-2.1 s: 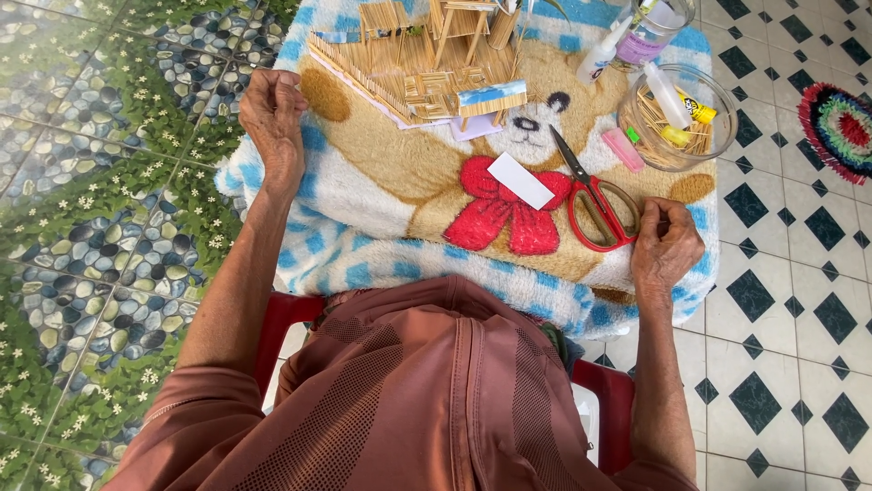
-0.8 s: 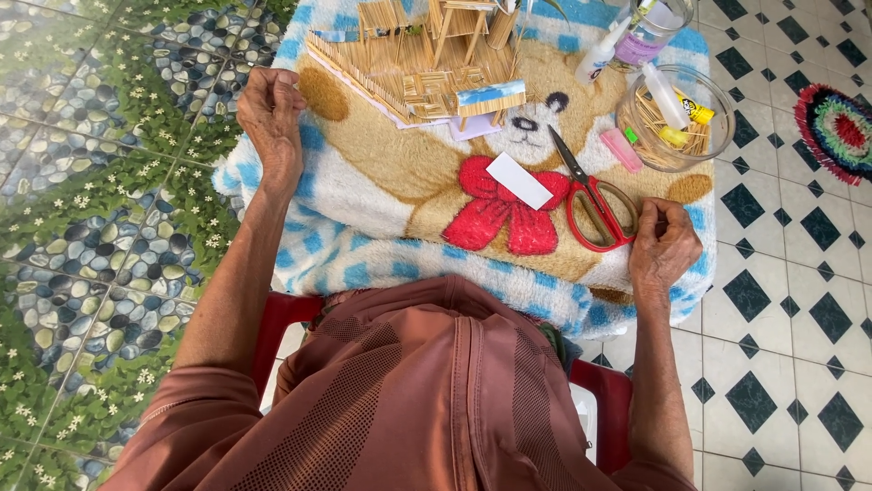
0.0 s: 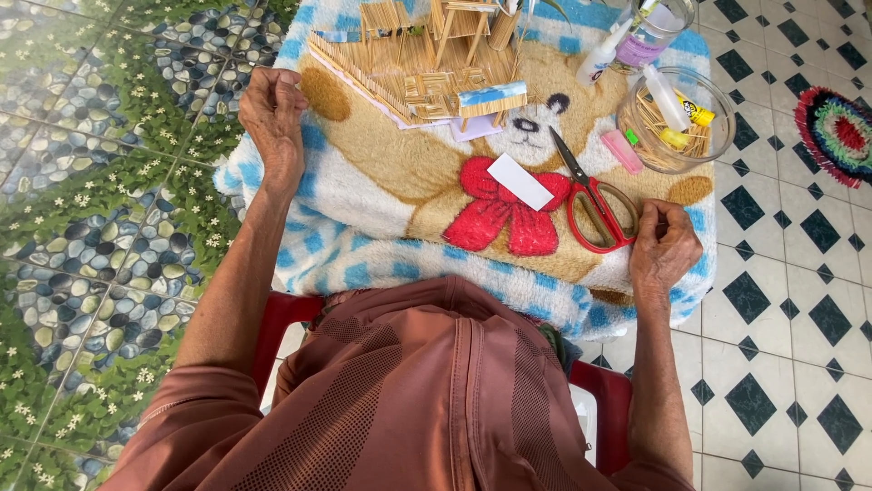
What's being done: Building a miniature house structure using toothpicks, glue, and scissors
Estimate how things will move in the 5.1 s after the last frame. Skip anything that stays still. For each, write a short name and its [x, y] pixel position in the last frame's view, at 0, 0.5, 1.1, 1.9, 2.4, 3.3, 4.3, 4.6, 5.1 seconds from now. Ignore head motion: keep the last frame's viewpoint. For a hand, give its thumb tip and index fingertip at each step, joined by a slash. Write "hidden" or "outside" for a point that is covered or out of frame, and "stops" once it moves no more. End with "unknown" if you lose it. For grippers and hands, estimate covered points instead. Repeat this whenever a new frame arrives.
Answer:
left hand: [283, 76]/[298, 82] [283, 77]/[298, 81] [283, 76]/[297, 81] [284, 76]/[298, 79] [285, 76]/[298, 81] [290, 61]/[305, 74] [305, 81]/[304, 84] [295, 69]/[298, 83] [295, 73]/[301, 84]

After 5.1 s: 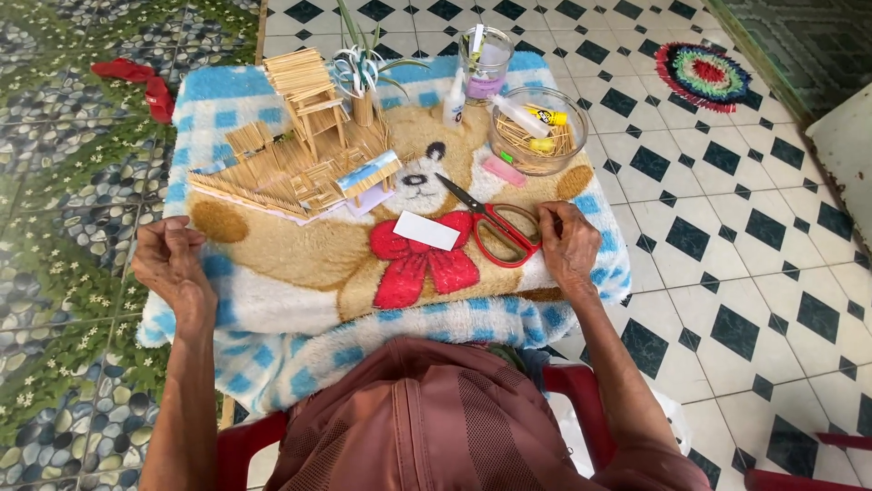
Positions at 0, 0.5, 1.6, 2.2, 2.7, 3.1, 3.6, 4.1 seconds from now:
red-handled scissors: [489, 217] [489, 217] [489, 217] [487, 218] [502, 201] [506, 207] stops
right hand: [544, 208]/[544, 209] [546, 209]/[545, 211] [517, 182]/[531, 184] [492, 243]/[510, 227] [513, 226]/[528, 211] [476, 221]/[475, 223] [437, 229]/[441, 222] [397, 180]/[410, 144]

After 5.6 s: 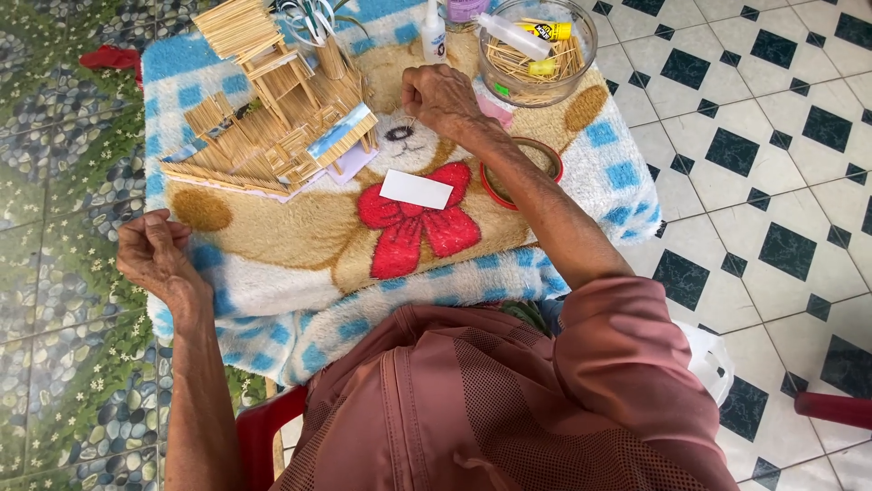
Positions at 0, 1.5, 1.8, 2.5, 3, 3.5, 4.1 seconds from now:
left hand: [150, 217]/[165, 222] [144, 196]/[163, 205] stops
right hand: [416, 104]/[409, 104] [352, 7]/[357, 12] [349, 19]/[343, 17] [343, 24]/[345, 6] [339, 29]/[334, 0] [333, 8]/[344, 12] [348, 11]/[350, 10]

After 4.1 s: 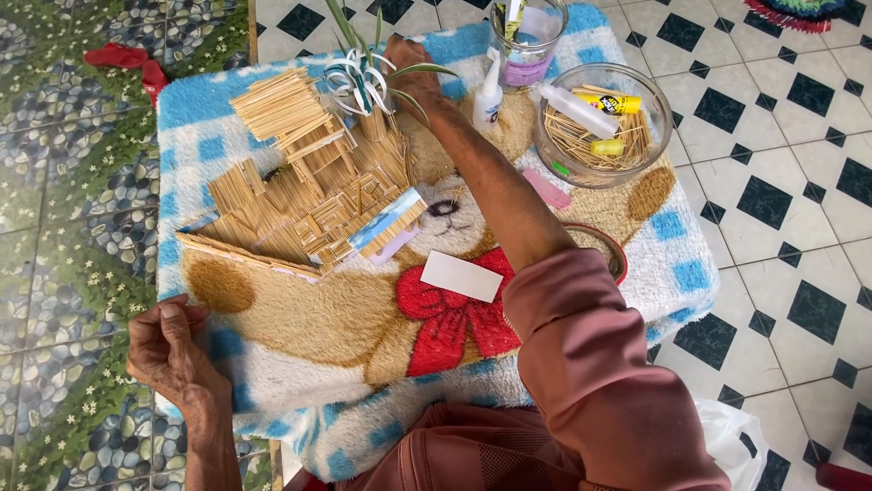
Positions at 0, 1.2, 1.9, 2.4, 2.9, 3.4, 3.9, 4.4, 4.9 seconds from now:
translucent plastic glue bottle: [579, 112] [579, 112] [579, 112] [579, 112] [570, 108] [619, 67] [585, 74] [578, 81] [585, 97]
left hand: [166, 307]/[181, 307] [165, 306]/[177, 309] [162, 309]/[175, 311] [167, 329]/[179, 323] [174, 318]/[183, 312] stops
right hand: [389, 63]/[390, 62] [401, 21]/[397, 28] unknown

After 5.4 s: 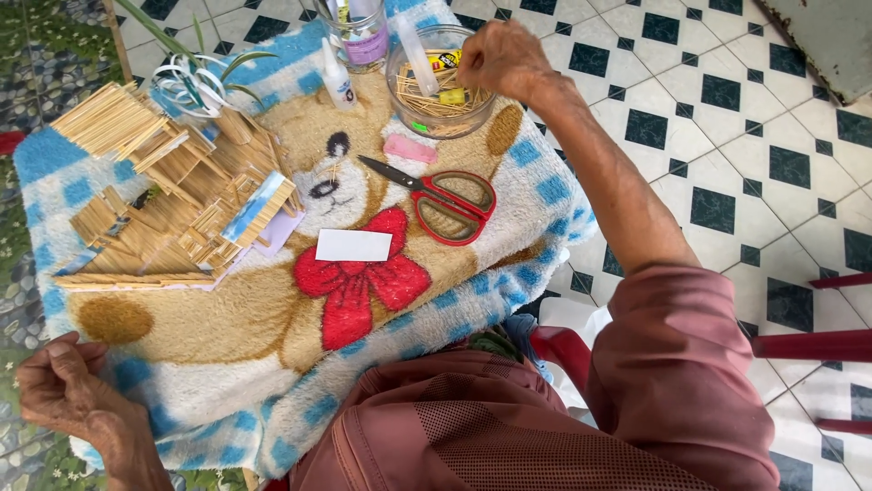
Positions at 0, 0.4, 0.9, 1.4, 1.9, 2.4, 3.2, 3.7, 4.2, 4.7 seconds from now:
small bunch of toothpicks: hidden hidden hidden hidden hidden [425, 85] [401, 172] [339, 257] [244, 272] [266, 292]
left hand: [56, 344]/[70, 345] [58, 347]/[68, 348] [55, 348]/[63, 351] [55, 346]/[68, 348] [53, 344]/[71, 342] [58, 347]/[68, 349] [226, 306]/[230, 295] [348, 273]/[338, 266] [259, 288]/[258, 290] [286, 308]/[286, 307]
right hand: [463, 80]/[459, 78] [448, 91]/[441, 93] [437, 107]/[428, 105] [438, 94]/[434, 95] [429, 87]/[431, 83] [434, 72]/[430, 73] [394, 169]/[402, 162] [333, 263]/[344, 253] [240, 281]/[246, 269] [250, 258]/[223, 225]

